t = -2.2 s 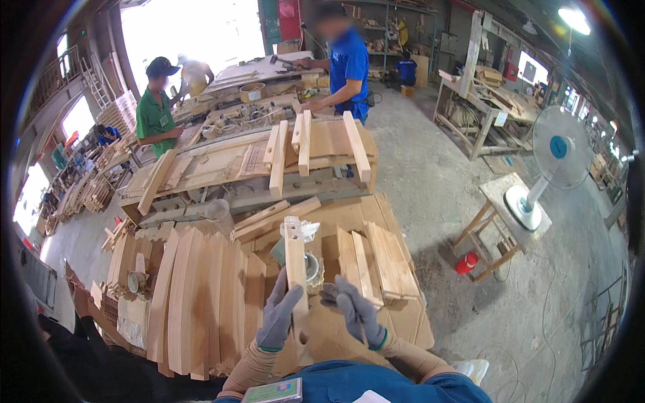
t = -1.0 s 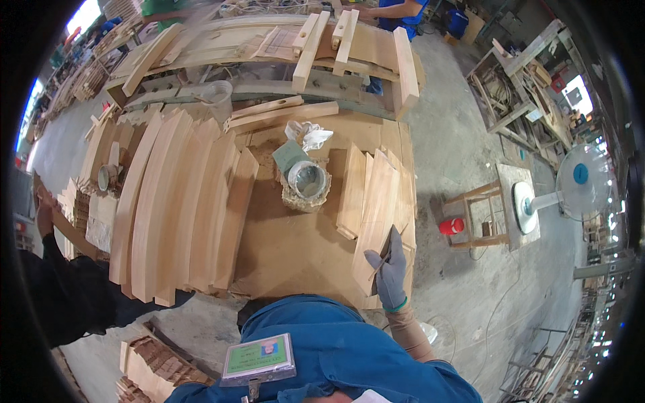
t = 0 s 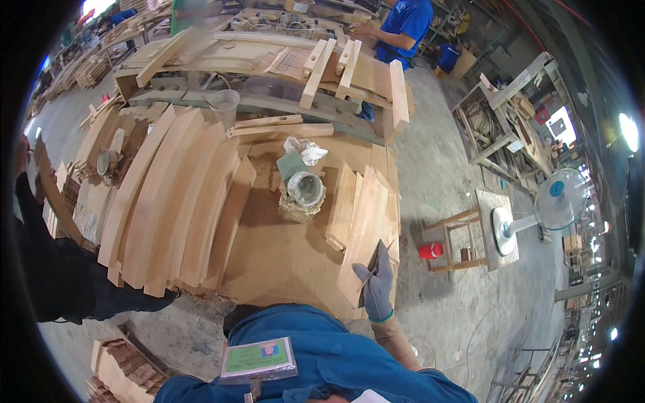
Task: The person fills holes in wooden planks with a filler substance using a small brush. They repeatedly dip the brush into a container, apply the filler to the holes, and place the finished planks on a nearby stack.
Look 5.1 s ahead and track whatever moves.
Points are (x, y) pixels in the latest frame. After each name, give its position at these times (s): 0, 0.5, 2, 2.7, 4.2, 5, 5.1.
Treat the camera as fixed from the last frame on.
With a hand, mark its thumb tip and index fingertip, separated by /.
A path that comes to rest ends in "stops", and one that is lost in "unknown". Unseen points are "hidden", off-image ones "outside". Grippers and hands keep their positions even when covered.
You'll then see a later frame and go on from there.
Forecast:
thin filler brush: (375, 268) (375, 275) (375, 272) (372, 265) (377, 238) (373, 234) (388, 233)
short wooden plank with holes: (364, 234) (363, 241) (364, 238) (359, 236) (380, 211) (375, 214) (388, 214)
left hand: (224, 304)/(223, 307) (224, 307)/(223, 309) (224, 306)/(223, 307) (224, 297)/(223, 298) (231, 291)/(226, 284) (206, 218)/(191, 186) (208, 217)/(194, 185)
right hand: (356, 265)/(377, 239) (356, 271)/(376, 246) (355, 269)/(376, 244) (352, 267)/(371, 240) (365, 239)/(389, 222) (365, 236)/(384, 219) (376, 233)/(397, 218)

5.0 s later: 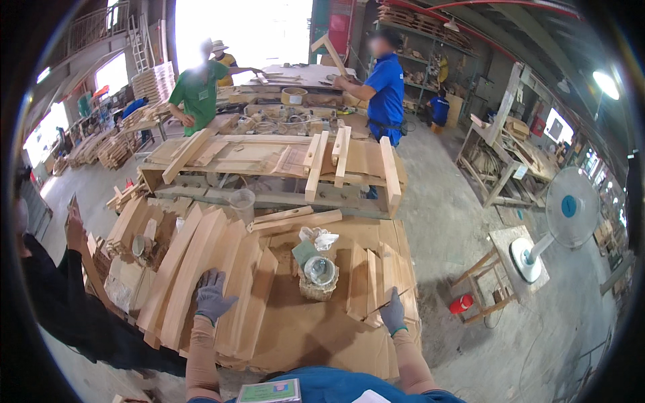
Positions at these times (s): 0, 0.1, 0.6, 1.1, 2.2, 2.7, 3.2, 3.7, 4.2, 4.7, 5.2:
thin filler brush: (391, 300) (405, 296) (413, 294) (408, 296) (413, 295) (416, 295) (412, 304) (417, 305) (418, 302) (421, 299) (369, 273)
short wooden plank with holes: (390, 282) (402, 280) (406, 282) (405, 282) (406, 282) (409, 283) (407, 282) (406, 281) (405, 280) (404, 285) (404, 285)
long curved wooden plank with holes: (192, 276) (192, 276) (192, 276) (192, 276) (192, 276) (192, 276) (192, 276) (192, 276) (192, 276) (220, 284) (263, 305)
left hand: (238, 298)/(223, 272) (239, 297)/(225, 271) (235, 297)/(224, 276) (234, 297)/(224, 278) (235, 296)/(224, 278) (236, 296)/(226, 278) (234, 298)/(224, 280) (235, 297)/(225, 279) (219, 270)/(199, 249) (218, 272)/(224, 267) (263, 318)/(265, 306)
right hand: (385, 303)/(399, 284) (394, 299)/(410, 281) (395, 296)/(412, 283) (398, 296)/(411, 283) (400, 298)/(412, 284) (398, 298)/(415, 283) (394, 307)/(413, 291) (399, 308)/(416, 293) (399, 306)/(415, 292) (420, 289)/(422, 279) (356, 271)/(357, 273)

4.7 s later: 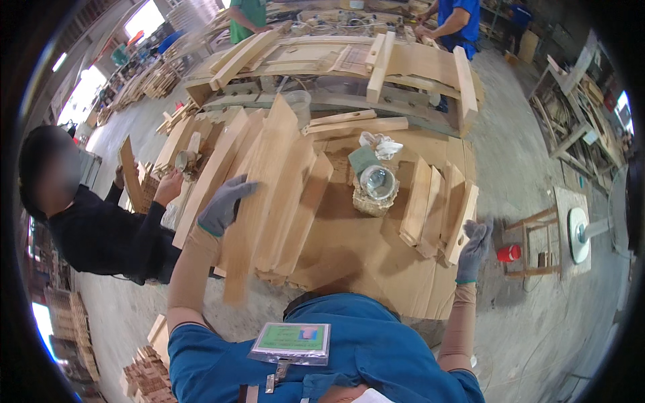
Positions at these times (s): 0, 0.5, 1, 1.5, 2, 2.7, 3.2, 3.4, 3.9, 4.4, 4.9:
thin filler brush: (478, 240) (429, 196) (413, 188) (412, 190) (408, 200) (404, 201) (426, 197) (432, 208) (434, 222) (423, 240) (420, 235)
long curved wooden plank with holes: (260, 196) (306, 220) (322, 236) (324, 231) (325, 232) (313, 230) (326, 240) (332, 243) (333, 249) stops
left hand: (254, 183)/(265, 177) (303, 236)/(309, 221) (323, 235)/(324, 220) (325, 230)/(328, 220) (325, 230)/(328, 219) (312, 239)/(316, 220) (316, 256)/(322, 227) (319, 266)/(326, 231) (320, 280)/(329, 239) (321, 277)/(332, 256) (322, 277)/(328, 239)
right hand: (479, 228)/(484, 217) (415, 192)/(416, 194) (397, 186)/(399, 187) (399, 187)/(400, 189) (399, 197)/(400, 196) (411, 198)/(409, 198) (435, 190)/(432, 195) (438, 199)/(434, 203) (425, 223)/(438, 223) (411, 241)/(428, 240) (420, 233)/(428, 234)

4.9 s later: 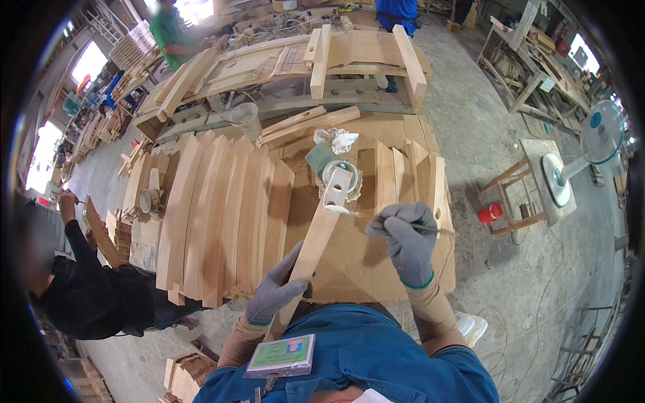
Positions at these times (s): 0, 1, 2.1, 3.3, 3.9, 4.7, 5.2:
thin filler brush: (393, 222) (412, 173) (380, 150) (419, 218) (412, 232) (404, 232) (399, 253)
long curved wooden plank with holes: (307, 257) (308, 258) (310, 263) (306, 266) stops
left hand: (306, 286)/(303, 245) (304, 292)/(300, 251) (301, 298)/(297, 256) (300, 303)/(302, 262) (299, 310)/(303, 263) (296, 308)/(301, 261) (298, 305)/(300, 259)
right hand: (392, 220)/(400, 219) (408, 166)/(413, 166) (349, 168)/(369, 172) (409, 214)/(418, 213) (392, 231)/(402, 232) (388, 226)/(399, 223) (374, 248)/(391, 245)

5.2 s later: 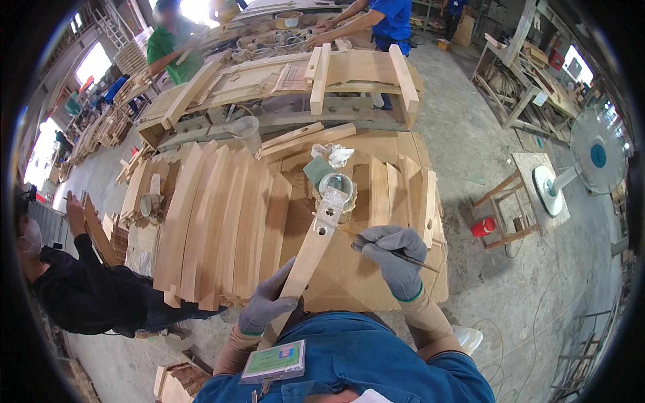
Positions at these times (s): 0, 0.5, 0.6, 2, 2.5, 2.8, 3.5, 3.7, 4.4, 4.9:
thin filler brush: (391, 253) (388, 236) (388, 237) (377, 276) (373, 117) (380, 146) (395, 240) (403, 241) (433, 246) (463, 257)
long curved wooden plank with holes: (302, 268) (298, 265) (297, 264) (348, 143) (378, 74) (375, 68) (377, 83) stops
left hand: (295, 305)/(297, 263) (293, 302)/(296, 264) (292, 301)/(295, 265) (350, 178)/(331, 147) (290, 206)/(278, 189) (286, 208)/(276, 198) (288, 242)/(267, 226) (276, 256)/(257, 241) (379, 253)/(366, 222) (382, 241)/(379, 220)
right hand: (367, 249)/(383, 244) (379, 244)/(394, 239) (383, 242)/(397, 236) (352, 260)/(370, 230) (371, 97)/(372, 105) (372, 88)/(374, 93) (386, 232)/(387, 224) (386, 246)/(390, 232) (410, 250)/(425, 231) (444, 258)/(455, 242)

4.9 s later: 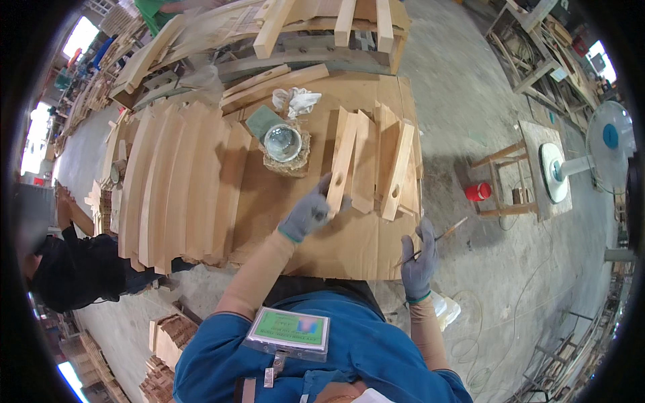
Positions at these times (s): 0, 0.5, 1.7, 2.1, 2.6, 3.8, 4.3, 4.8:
thin filler brush: (431, 242) (370, 233) hidden (339, 165) (319, 182) (322, 177) (324, 166) (329, 165)
short wooden plank with holes: (342, 164) (312, 188) (282, 170) (266, 121) (272, 127) stops
left hand: (332, 207)/(339, 178) (292, 198)/(308, 189) (295, 207)/(292, 181) (262, 139)/(271, 124) (280, 160)/(269, 142) stops
right hand: (408, 238)/(424, 222) (359, 197)/(363, 177) (301, 206)/(311, 183) (318, 160)/(321, 155) (307, 178)/(312, 172) (306, 174)/(306, 166) (310, 165)/(309, 157) (310, 161)/(312, 157)

